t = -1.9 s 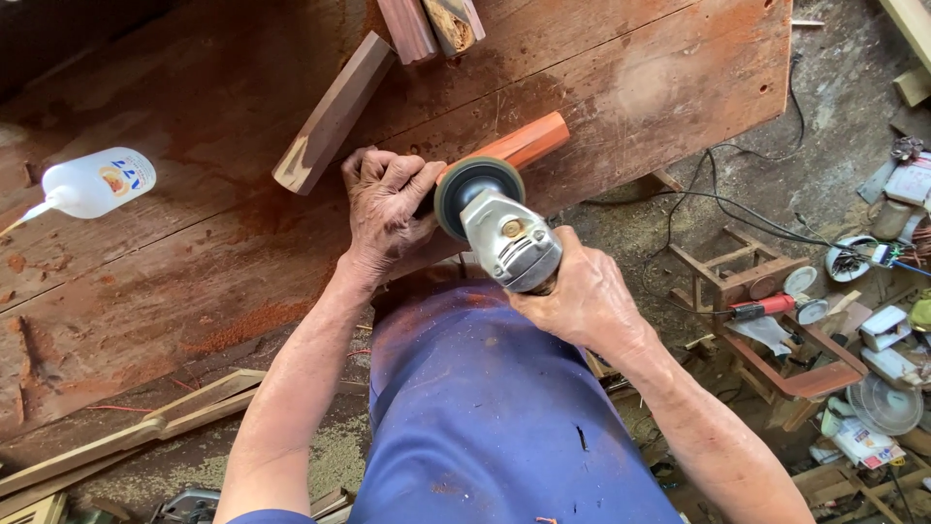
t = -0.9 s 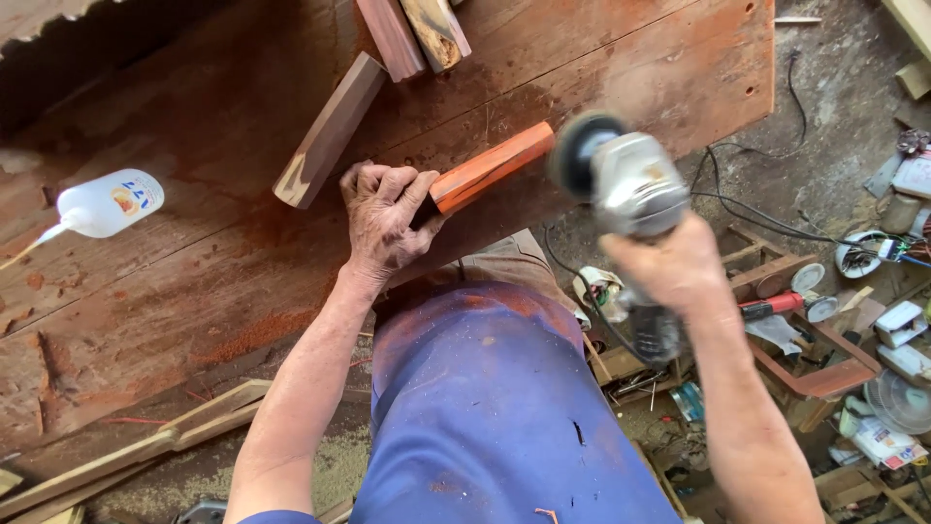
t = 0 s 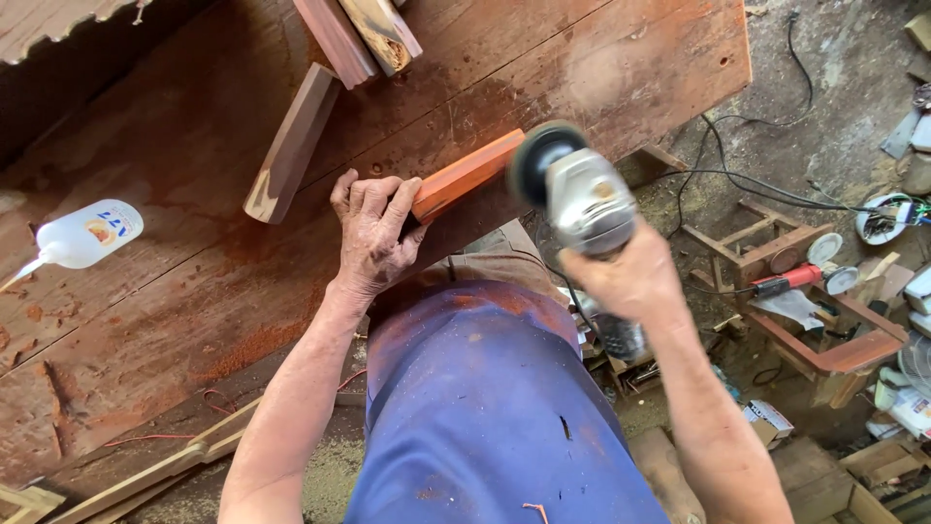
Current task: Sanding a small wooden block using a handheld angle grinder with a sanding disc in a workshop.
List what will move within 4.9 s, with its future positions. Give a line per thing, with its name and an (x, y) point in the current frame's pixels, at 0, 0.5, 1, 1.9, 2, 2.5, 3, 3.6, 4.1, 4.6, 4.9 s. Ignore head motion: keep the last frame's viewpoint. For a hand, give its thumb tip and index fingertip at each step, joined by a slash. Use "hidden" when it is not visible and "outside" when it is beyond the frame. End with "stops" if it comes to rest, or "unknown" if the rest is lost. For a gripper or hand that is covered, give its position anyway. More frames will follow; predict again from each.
silver and black angle grinder: (591, 211) (570, 222) (610, 202) (582, 178) (603, 176) (540, 212) (565, 169) (508, 214) (485, 229) (499, 224) (541, 188)
orange-red wooden block: (465, 176) (466, 177) (467, 173) (455, 158) (454, 158) (448, 153) (445, 157) (445, 145) (455, 141) (453, 141) (438, 160)
left hand: (431, 215)/(416, 183) (430, 215)/(417, 183) (437, 222)/(419, 177) (436, 212)/(411, 171) (435, 216)/(408, 172) (429, 213)/(400, 170) (425, 213)/(402, 172) (418, 204)/(399, 169) stops
right hand: (562, 265)/(591, 232) (542, 271)/(580, 241) (584, 252)/(605, 219) (555, 230)/(585, 198) (573, 229)/(600, 195) (519, 265)/(553, 224) (535, 219)/(571, 185) (493, 265)/(535, 229) (477, 282)/(515, 240) (486, 277)/(523, 232) (514, 238)/(548, 194)

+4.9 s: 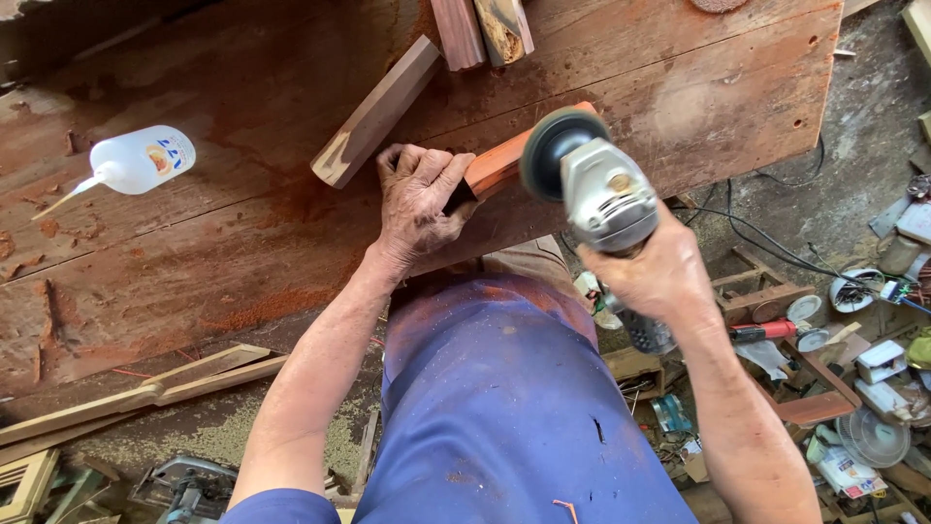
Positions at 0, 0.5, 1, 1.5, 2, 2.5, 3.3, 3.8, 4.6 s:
silver and black angle grinder: (611, 207) (562, 217) (687, 182) (797, 345) (812, 405) (856, 262) (833, 159) (851, 157) (863, 152)
orange-red wooden block: (514, 157) (545, 134) (523, 150) (526, 152) (548, 155) (642, 125) (753, 87) (769, 102) (774, 101)
left hand: (474, 193)/(473, 157) (474, 193)/(471, 157) (476, 198)/(467, 155) (489, 218)/(466, 139) (542, 173)/(597, 158) (638, 143)/(673, 112) (755, 107)/(784, 55) (774, 115)/(797, 68) (775, 117)/(801, 70)
right hand: (575, 250)/(613, 214) (542, 269)/(578, 238) (636, 237)/(664, 210) (776, 353)/(774, 323) (810, 417)/(789, 383) (847, 267)/(819, 247) (824, 151)/(803, 157) (837, 158)/(821, 161) (843, 157)/(830, 155)

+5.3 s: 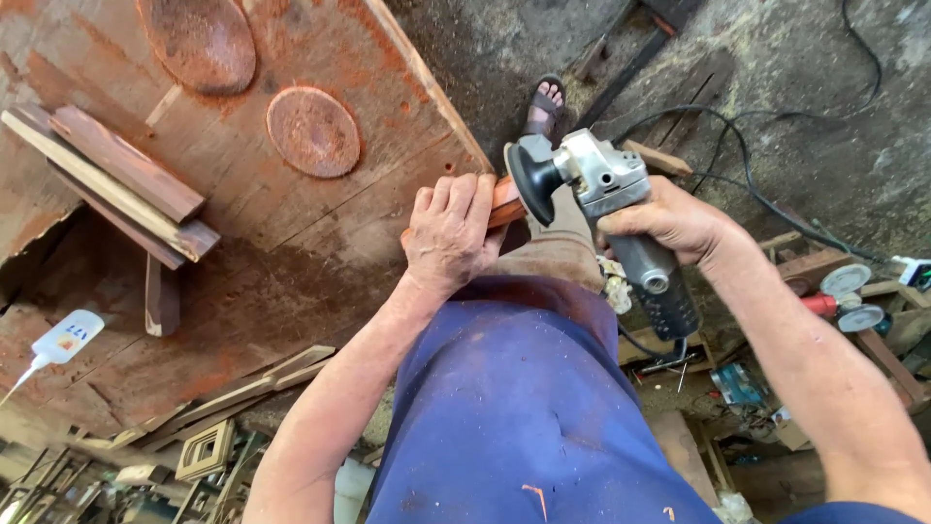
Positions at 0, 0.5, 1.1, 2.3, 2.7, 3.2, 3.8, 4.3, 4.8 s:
silver and black angle grinder: (623, 211) (631, 236) (632, 245) (625, 251) (622, 235) (647, 226) (621, 228) (627, 230) (612, 218)
orange-red wooden block: (477, 210) (476, 210) (478, 209) (468, 217) (470, 210) (472, 211) (465, 208) (464, 201) (460, 200)
left hand: (500, 211)/(489, 177) (505, 214)/(491, 177) (503, 212)/(490, 176) (446, 237)/(444, 202) (450, 236)/(445, 201) (449, 244)/(446, 200) (451, 250)/(442, 196) (447, 243)/(441, 196) (445, 241)/(441, 192)
right hand: (596, 223)/(594, 217) (604, 247)/(599, 237) (607, 258)/(604, 248) (594, 308)/(624, 253) (588, 285)/(615, 238) (616, 263)/(638, 218) (593, 268)/(603, 229) (597, 274)/(611, 235) (575, 252)/(589, 223)

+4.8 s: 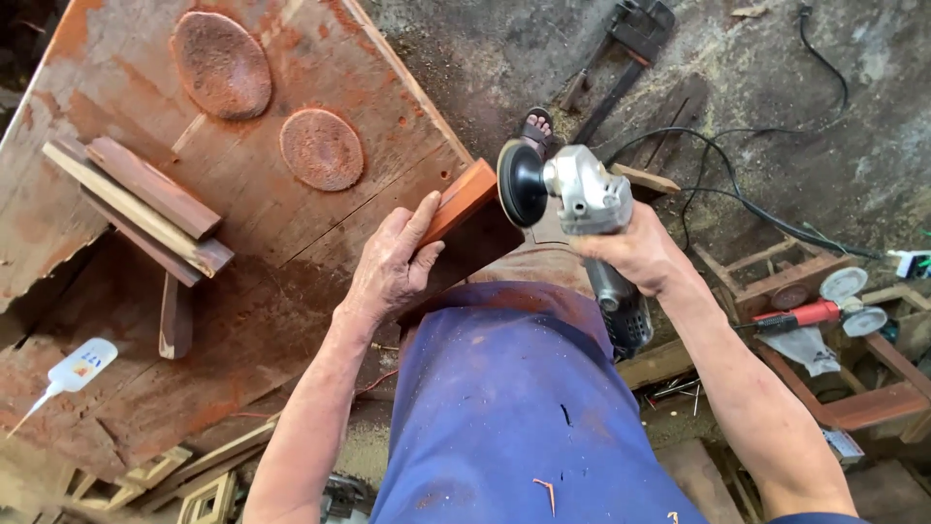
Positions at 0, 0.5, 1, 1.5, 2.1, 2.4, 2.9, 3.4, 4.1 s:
silver and black angle grinder: (594, 213) (594, 216) (589, 213) (615, 223) (585, 220) (607, 211) (593, 227) (587, 223) (597, 229)
left hand: (440, 244)/(435, 197) (448, 241)/(433, 196) (449, 241)/(436, 197) (447, 240)/(429, 207) (451, 240)/(427, 203) (450, 245)/(425, 209) (452, 237)/(438, 206) (454, 240)/(435, 206) (456, 243)/(440, 220)
right hand: (562, 246)/(574, 219) (568, 258)/(577, 225) (560, 249)/(571, 224) (592, 256)/(601, 227) (563, 248)/(568, 230) (582, 238)/(586, 217) (565, 258)/(574, 231) (562, 248)/(570, 229) (573, 264)/(579, 235)

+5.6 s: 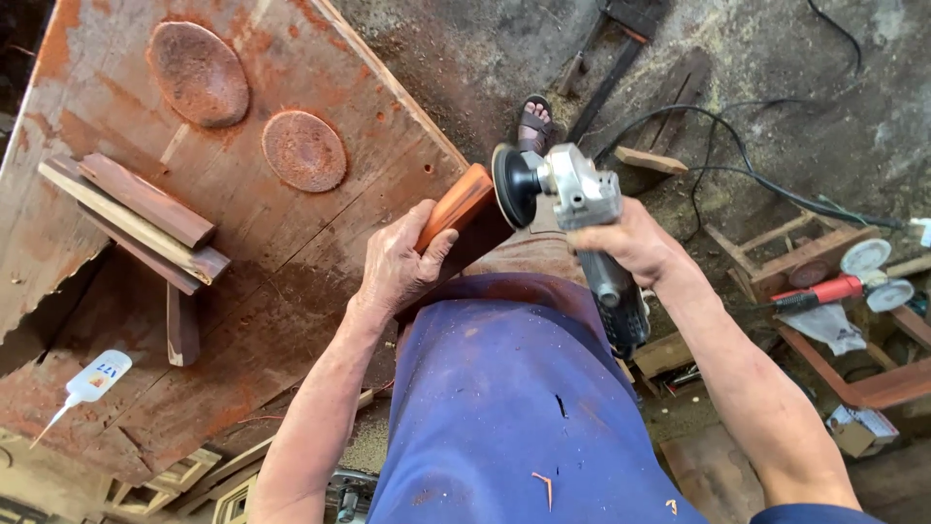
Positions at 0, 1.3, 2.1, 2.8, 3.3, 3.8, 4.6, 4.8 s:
silver and black angle grinder: (588, 213) (590, 211) (611, 217) (649, 220) (663, 218) (662, 226) (671, 239) (672, 237)
orange-red wooden block: (452, 208) (452, 209) (465, 229) (465, 230) (471, 241) (475, 245) (482, 258) (482, 257)
left hand: (454, 234)/(436, 204) (453, 237)/(434, 200) (448, 250)/(446, 210) (472, 265)/(451, 212) (476, 272)/(455, 219) (459, 269)/(452, 228) (480, 300)/(464, 239) (479, 296)/(461, 238)
right hand: (560, 242)/(566, 220) (565, 237)/(568, 219) (593, 237)/(584, 226) (624, 258)/(621, 244) (636, 255)/(636, 236) (644, 263)/(641, 240) (648, 280)/(640, 257) (648, 279)/(640, 257)

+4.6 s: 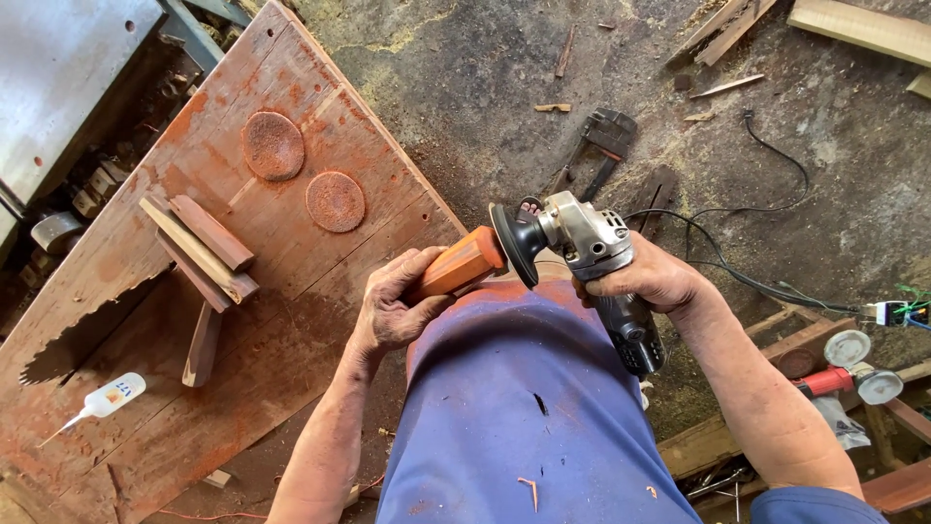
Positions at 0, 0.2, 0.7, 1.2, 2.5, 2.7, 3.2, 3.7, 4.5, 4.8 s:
silver and black angle grinder: (599, 259) (601, 259) (604, 258) (653, 249) (551, 235) (550, 231) (554, 233) (551, 229) stops
orange-red wooden block: (455, 265) (456, 264) (457, 275) (391, 274) (440, 245) stops
left hand: (453, 298)/(443, 249) (452, 295)/(440, 248) (449, 298)/(442, 258) (390, 273)/(391, 272) (441, 267)/(429, 234) stops
right hand: (584, 290)/(579, 276) (586, 292)/(580, 277) (585, 289)/(582, 263) (638, 279)/(627, 247) (539, 246)/(537, 247) (539, 245)/(534, 243) (544, 247)/(541, 247) (538, 243)/(539, 244) (533, 250)/(531, 248) (533, 248)/(530, 246)

